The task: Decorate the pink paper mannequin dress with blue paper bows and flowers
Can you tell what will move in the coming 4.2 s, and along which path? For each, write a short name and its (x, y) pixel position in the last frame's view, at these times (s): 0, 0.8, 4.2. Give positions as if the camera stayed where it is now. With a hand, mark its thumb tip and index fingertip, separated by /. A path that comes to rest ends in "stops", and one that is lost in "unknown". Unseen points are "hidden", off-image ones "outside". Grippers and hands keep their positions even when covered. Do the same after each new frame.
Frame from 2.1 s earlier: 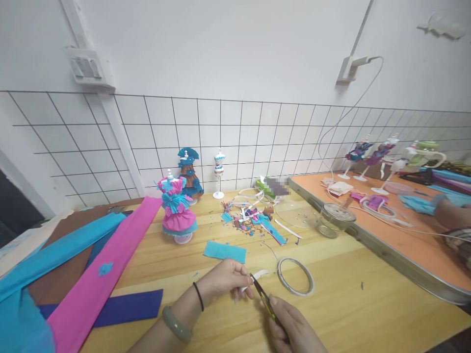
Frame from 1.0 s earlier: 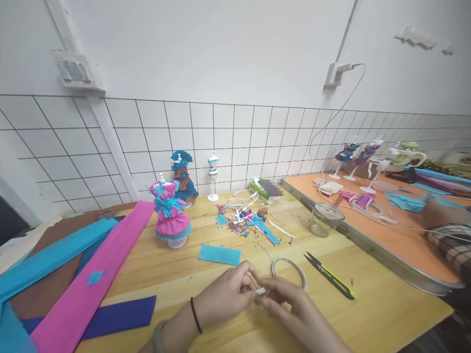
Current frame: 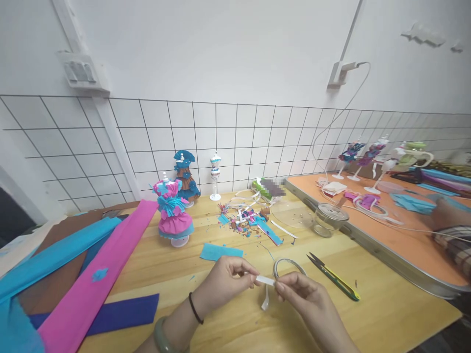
left hand: (256, 277)/(260, 279) (255, 285)/(270, 293) (246, 264)/(241, 280)
right hand: (278, 284)/(277, 290) (269, 284)/(267, 293) unknown

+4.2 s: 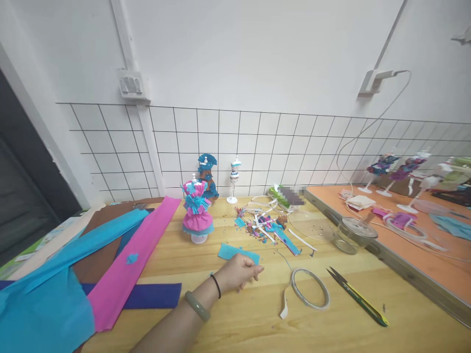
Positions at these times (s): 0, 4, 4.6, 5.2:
left hand: (262, 266)/(256, 281) (224, 248)/(223, 254) (190, 239)/(189, 238) (201, 233)/(197, 229)

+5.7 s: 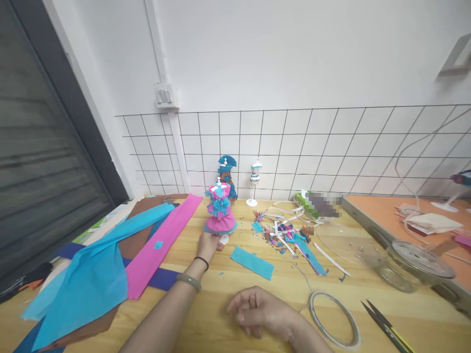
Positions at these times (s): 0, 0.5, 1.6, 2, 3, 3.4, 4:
left hand: (221, 233)/(221, 232) (223, 237)/(222, 237) (223, 237)/(223, 238) (222, 238)/(222, 241) (180, 264)/(184, 258) (147, 258)/(150, 254) (148, 252)/(149, 246)
right hand: (236, 323)/(227, 316) (237, 317)/(230, 311) (235, 315)/(230, 310) (236, 315)/(230, 308) (235, 305)/(230, 303) (232, 311)/(227, 307) (235, 294)/(254, 318)

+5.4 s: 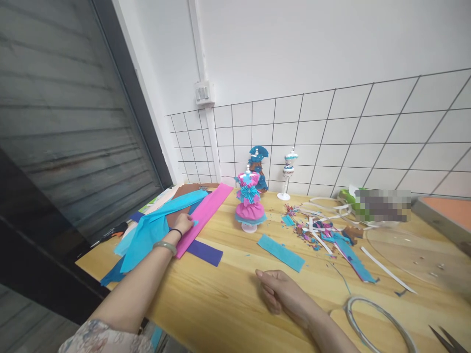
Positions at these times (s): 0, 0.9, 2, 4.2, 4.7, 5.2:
small blue paper flower: (195, 224) hidden (240, 251) stops

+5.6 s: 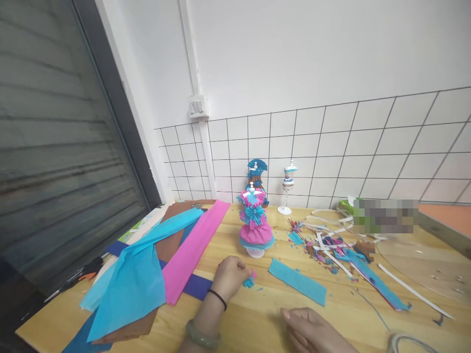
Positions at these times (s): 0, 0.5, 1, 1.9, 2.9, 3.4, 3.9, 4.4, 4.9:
small pink paper flower: (253, 276) (253, 271) (260, 273) (285, 291) (286, 293) (286, 294) (275, 289) (277, 299) (273, 302)
small pink paper flower: (253, 276) (253, 271) (260, 273) (285, 291) (286, 293) (288, 295) (289, 292) (291, 302) (277, 308)
left hand: (252, 273)/(247, 275) (250, 267)/(248, 274) (258, 271)/(258, 268) (284, 294)/(285, 276) (286, 293)/(286, 276) (284, 294)/(288, 280) (274, 290)/(278, 275) (271, 300)/(272, 288) (270, 299)/(271, 298)
right hand: (284, 308)/(304, 344) (282, 308)/(304, 347) (286, 292)/(297, 321) (288, 291)/(286, 283) (292, 289)/(289, 284) (292, 290)/(289, 285) (292, 291)/(292, 284) (302, 296)/(294, 294) (292, 313)/(276, 313)

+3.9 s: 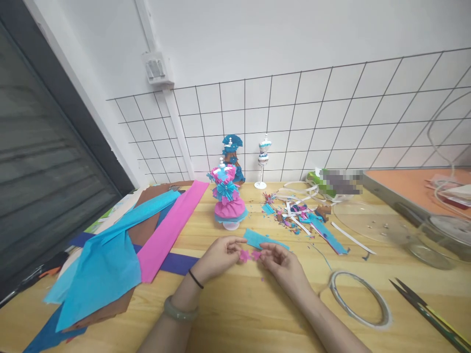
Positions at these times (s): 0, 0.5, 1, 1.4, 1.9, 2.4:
small pink paper flower: (244, 256) (245, 263) (242, 266) hidden hidden hidden
small pink paper flower: (256, 256) (258, 264) (246, 270) (246, 270) (245, 270) hidden
left hand: (243, 256)/(248, 244) (241, 265)/(244, 254) (241, 264)/(242, 263) (240, 249)/(239, 252) (245, 243)/(244, 248) (279, 282)/(276, 285)
right hand: (259, 255)/(260, 249) (268, 258)/(262, 256) (258, 272)/(245, 274) (259, 270)/(246, 271) (262, 262)/(250, 258) (349, 302)/(349, 311)

